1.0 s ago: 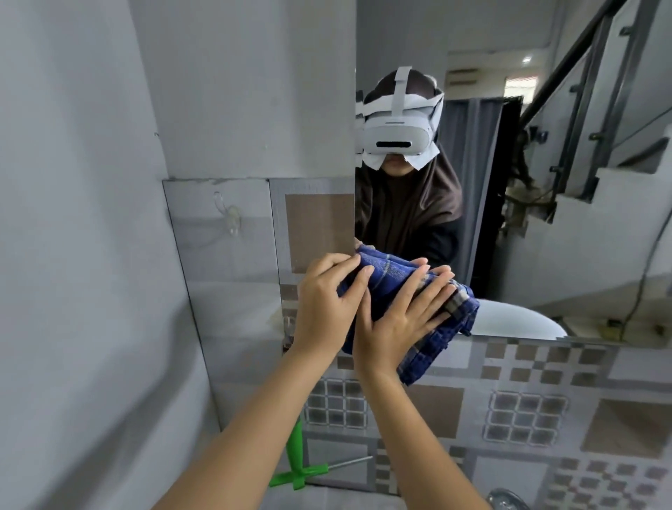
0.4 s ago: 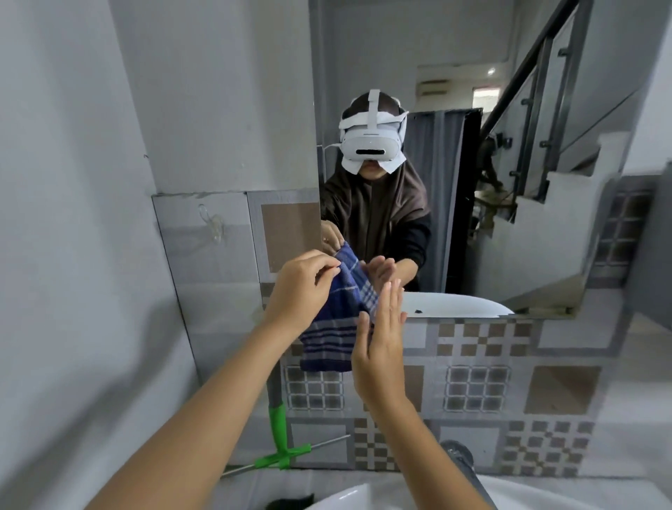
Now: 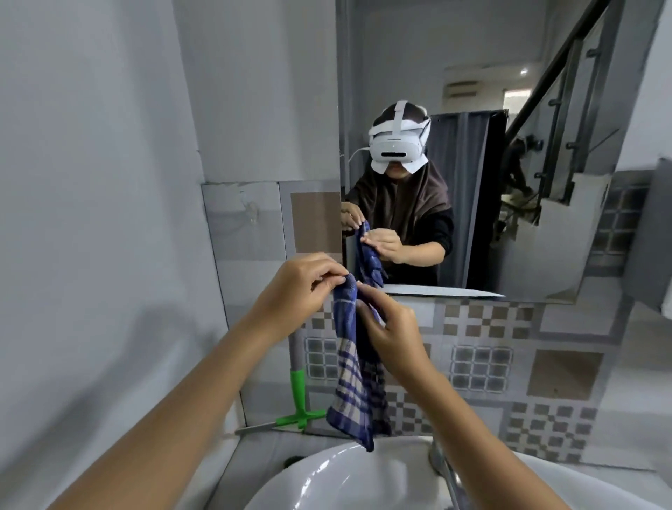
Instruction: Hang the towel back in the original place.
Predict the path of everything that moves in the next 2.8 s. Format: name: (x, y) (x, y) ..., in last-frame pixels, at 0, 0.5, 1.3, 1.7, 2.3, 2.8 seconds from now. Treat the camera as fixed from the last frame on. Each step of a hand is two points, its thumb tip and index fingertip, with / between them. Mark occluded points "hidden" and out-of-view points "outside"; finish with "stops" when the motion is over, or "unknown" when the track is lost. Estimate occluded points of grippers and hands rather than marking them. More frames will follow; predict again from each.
blue plaid towel: (357, 366) (344, 399) (246, 225) (248, 234) (245, 241) (245, 242)
left hand: (339, 277)/(348, 274) (325, 358)/(323, 342) (221, 183)/(226, 177) (228, 193)/(233, 188) (235, 212)/(240, 198) (235, 224)/(242, 204)
right hand: (354, 302)/(347, 282) (343, 317)/(344, 315) (271, 181)/(262, 173) (272, 200)/(264, 194) (242, 206)/(248, 193) (247, 209)/(249, 199)

